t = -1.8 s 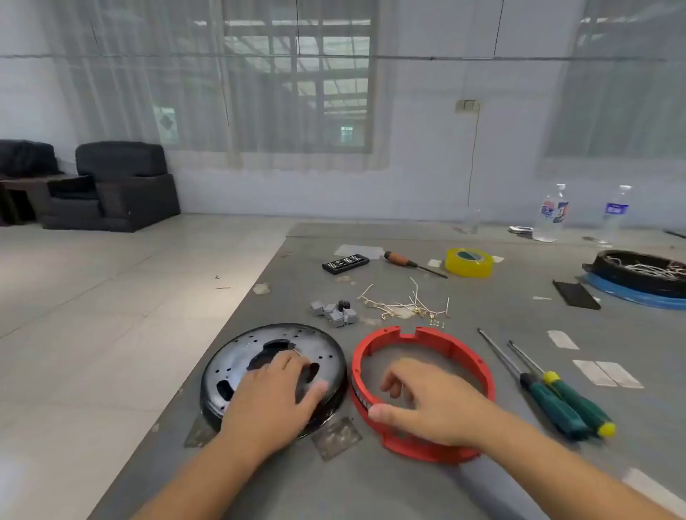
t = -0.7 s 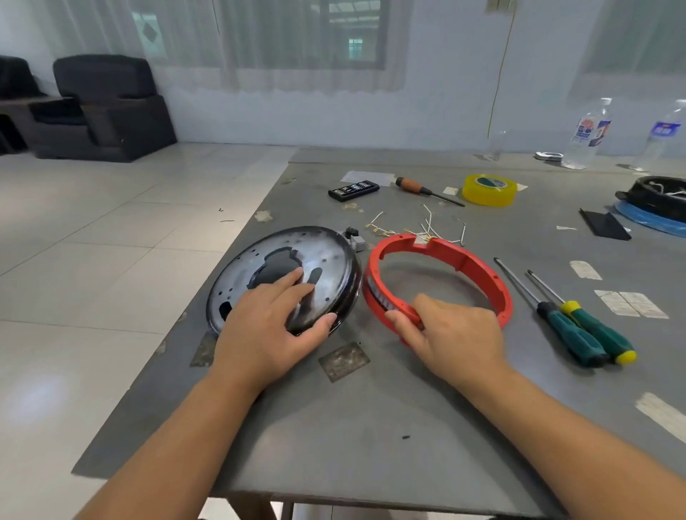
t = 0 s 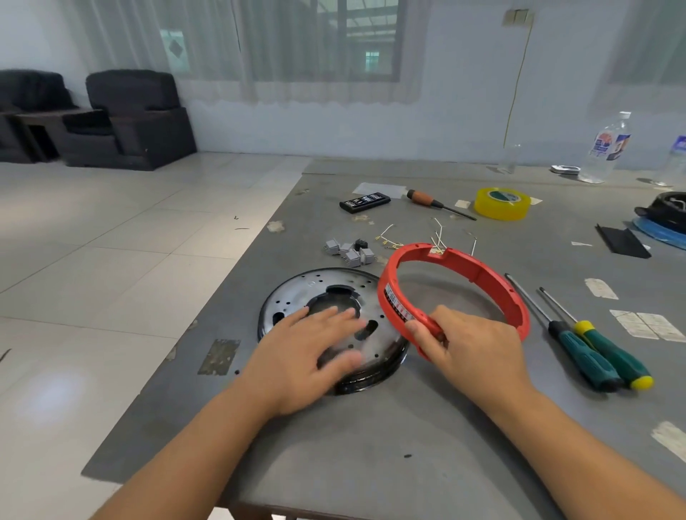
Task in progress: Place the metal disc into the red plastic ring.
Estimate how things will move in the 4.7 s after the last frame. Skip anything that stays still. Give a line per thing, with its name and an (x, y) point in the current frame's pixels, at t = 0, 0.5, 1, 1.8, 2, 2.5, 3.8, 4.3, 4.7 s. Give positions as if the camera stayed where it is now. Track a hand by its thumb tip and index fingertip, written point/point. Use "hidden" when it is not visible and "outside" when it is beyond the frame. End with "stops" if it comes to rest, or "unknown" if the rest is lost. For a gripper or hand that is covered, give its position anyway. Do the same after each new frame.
black-rimmed metal disc: (333, 327) (313, 289) (305, 258) (271, 256) (315, 269) (329, 319) (334, 331) stops
red plastic ring: (453, 299) (463, 292) (447, 309) (439, 310) (448, 296) (441, 280) (365, 277) (382, 280) (442, 240)
left hand: (357, 347)/(364, 312) (325, 347)/(312, 298) (234, 255)/(295, 255) (229, 260)/(258, 251) (313, 314)/(311, 274) (373, 377)/(358, 328) (305, 268)/(310, 259) (321, 265)/(317, 252) (354, 257)/(363, 247)
right hand: (416, 319)/(448, 341) (419, 314)/(447, 334) (400, 341)/(438, 352) (404, 348)/(420, 352) (418, 329)/(437, 338) (424, 304)/(424, 300) (403, 334)/(410, 286) (434, 328)/(429, 280) (517, 230)/(501, 231)

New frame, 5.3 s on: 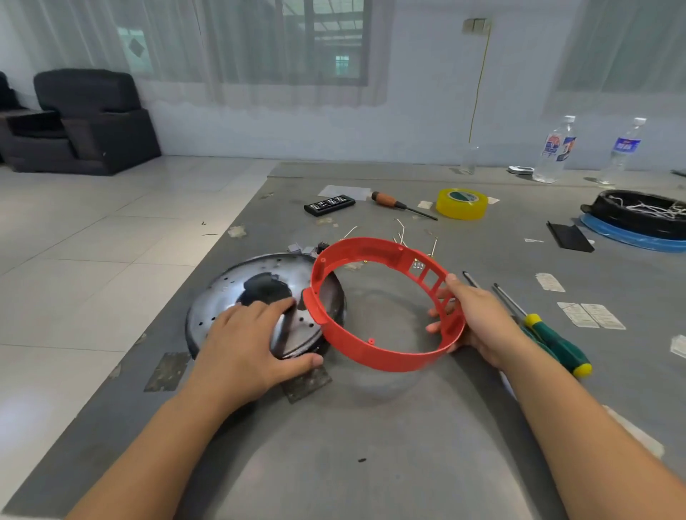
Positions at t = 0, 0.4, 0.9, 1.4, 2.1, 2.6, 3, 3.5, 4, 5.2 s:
black-rimmed metal disc: (265, 307) (223, 280) (288, 242) (281, 243) (348, 314) (340, 318) (318, 307) (313, 304) (299, 289) (302, 307)
red plastic ring: (384, 303) (394, 330) (336, 341) (336, 352) (336, 352) (336, 352) (309, 337) (306, 327) (313, 341) (302, 326)
left hand: (320, 359)/(297, 302) (280, 317)/(252, 268) (289, 279)/(274, 223) (190, 242)/(260, 227) (269, 305)/(249, 327) (259, 307)/(259, 306) (255, 289)/(260, 288) (365, 386)/(357, 299) (336, 346)/(344, 293) (342, 381)/(346, 319)
right hand: (447, 276)/(435, 297) (450, 281)/(442, 311) (399, 287)/(406, 314) (358, 259)/(355, 265) (426, 297)/(431, 304) (415, 313)/(414, 315) (373, 313)/(378, 319) (398, 277)/(375, 296) (381, 315)/(377, 296) (381, 331)/(367, 311)

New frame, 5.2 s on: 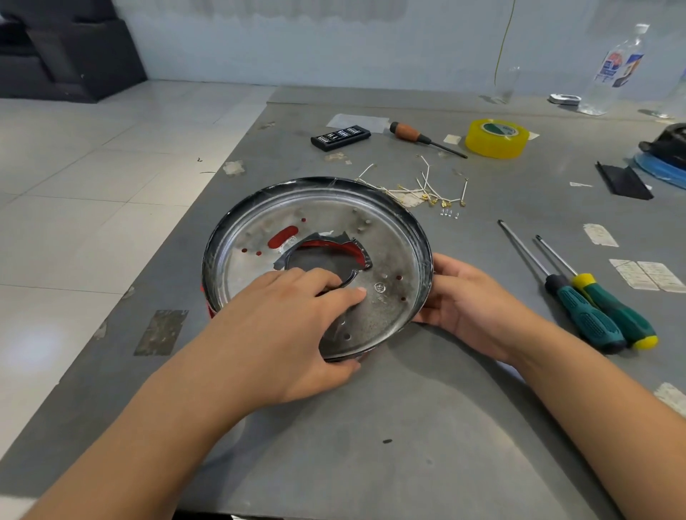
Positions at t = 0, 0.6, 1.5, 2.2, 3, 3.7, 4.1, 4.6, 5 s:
black-rimmed metal disc: (317, 266) (303, 279) (285, 271) (281, 275) (282, 275) (284, 273) stops
red plastic ring: (317, 289) (314, 318) (309, 314) (304, 315) (293, 306) (295, 303) (295, 302) (296, 306) (298, 307)
left hand: (366, 356)/(369, 279) (280, 376)/(342, 312) (333, 357)/(347, 285) (331, 373)/(331, 336) (320, 361)/(315, 348) (321, 352)/(316, 336) (322, 353)/(315, 336) (324, 353)/(317, 337) (317, 361)/(312, 336)
right hand: (407, 292)/(392, 268) (410, 281)/(389, 262) (382, 298)/(381, 256) (376, 292)/(379, 257) (388, 270)/(369, 259) (380, 274)/(373, 256) (382, 275)/(372, 255) (382, 276)/(373, 256) (383, 277)/(377, 258)

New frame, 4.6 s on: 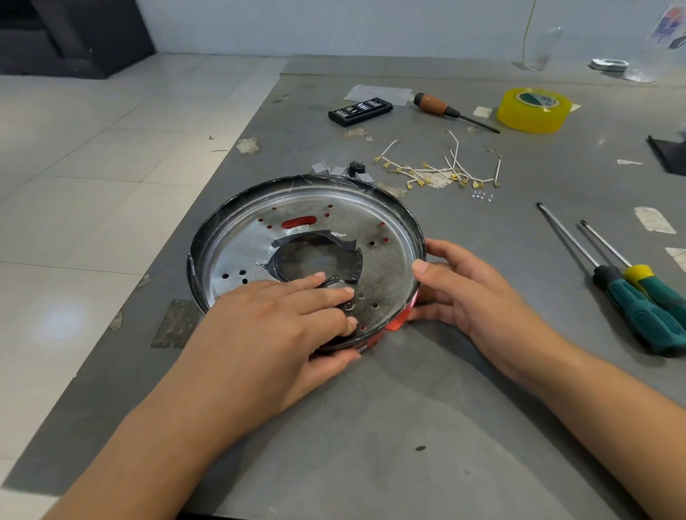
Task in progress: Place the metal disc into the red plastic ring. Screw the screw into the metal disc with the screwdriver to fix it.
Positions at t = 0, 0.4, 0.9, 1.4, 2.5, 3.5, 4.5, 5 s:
green and yellow screwdriver: (646, 282) (646, 282) (646, 282) (646, 282) (646, 282) (646, 282) (630, 242) (459, 211)
left hand: (353, 354)/(343, 334) (343, 359)/(338, 333) (356, 306)/(364, 305) (358, 268)/(387, 266) (370, 217)/(377, 207) (380, 227)/(387, 229) (368, 234)/(376, 237) (346, 205)/(359, 198)
right hand: (416, 268)/(403, 245) (417, 269)/(408, 247) (427, 244)/(417, 251) (495, 199)/(500, 191) (388, 212)/(383, 201) (436, 221)/(434, 201) (636, 240)/(625, 239) (449, 203)/(431, 203)

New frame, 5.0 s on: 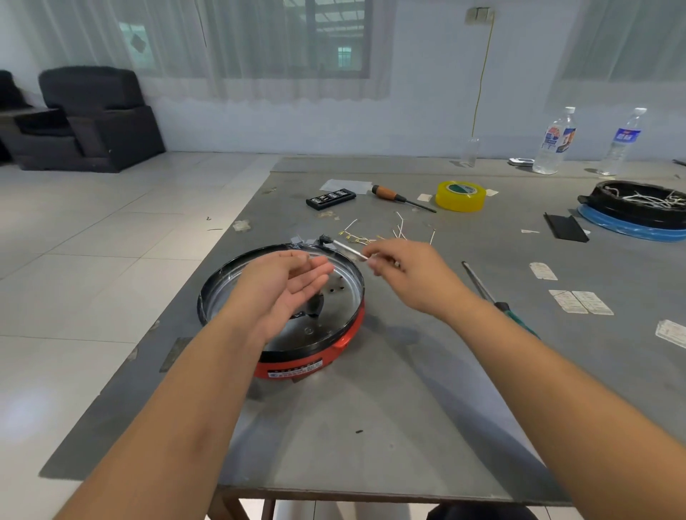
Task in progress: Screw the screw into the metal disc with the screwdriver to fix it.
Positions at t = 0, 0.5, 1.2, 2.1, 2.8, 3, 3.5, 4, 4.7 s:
green and yellow screwdriver: (377, 263) (368, 276) (368, 274) (357, 261) (345, 232) (347, 229) (341, 234) (335, 241) (315, 251)
small silver screw: hidden (307, 256) (301, 255) hidden hidden (306, 306) (322, 317) (329, 327) (312, 337)
left hand: (306, 261)/(315, 257) (304, 257)/(316, 254) (296, 258)/(306, 254) (318, 275)/(319, 280) (323, 273)/(328, 272) (307, 265)/(321, 262) (319, 342)/(314, 304) (316, 341)/(316, 297) (318, 347)/(318, 295)
right hand: (373, 259)/(363, 259) (353, 270)/(342, 267) (349, 269)/(342, 267) (337, 268)/(337, 253) (345, 215)/(348, 219) (347, 210)/(348, 215) (339, 215)/(342, 211) (336, 222)/(334, 213) (317, 233)/(313, 221)

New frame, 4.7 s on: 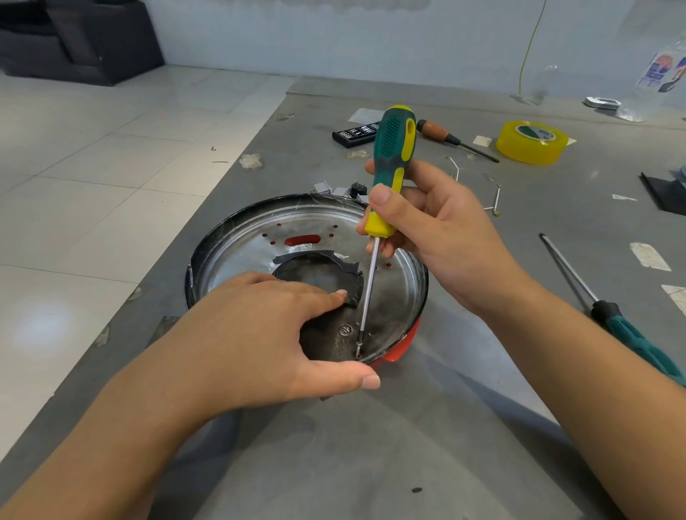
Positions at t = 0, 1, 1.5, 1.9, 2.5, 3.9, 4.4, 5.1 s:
green and yellow screwdriver: (381, 223) (378, 223) (370, 236) (364, 234) (381, 244) (394, 275) (395, 272) (396, 270)
small silver screw: (358, 352) (361, 352) (361, 355) (365, 367) (368, 375) hidden hidden hidden
left hand: (374, 383)/(360, 277) (352, 337)/(363, 309) (351, 349)/(365, 324) (346, 343)/(363, 321) (380, 339)/(372, 322) (388, 318)/(405, 297) (391, 312)/(400, 296) (388, 305)/(389, 299)
right hand: (378, 188)/(368, 166) (374, 190)/(361, 163) (359, 215)/(349, 161) (337, 237)/(345, 176) (333, 231)/(381, 192) (339, 105)/(384, 162) (344, 121)/(388, 158) (374, 124)/(327, 127)

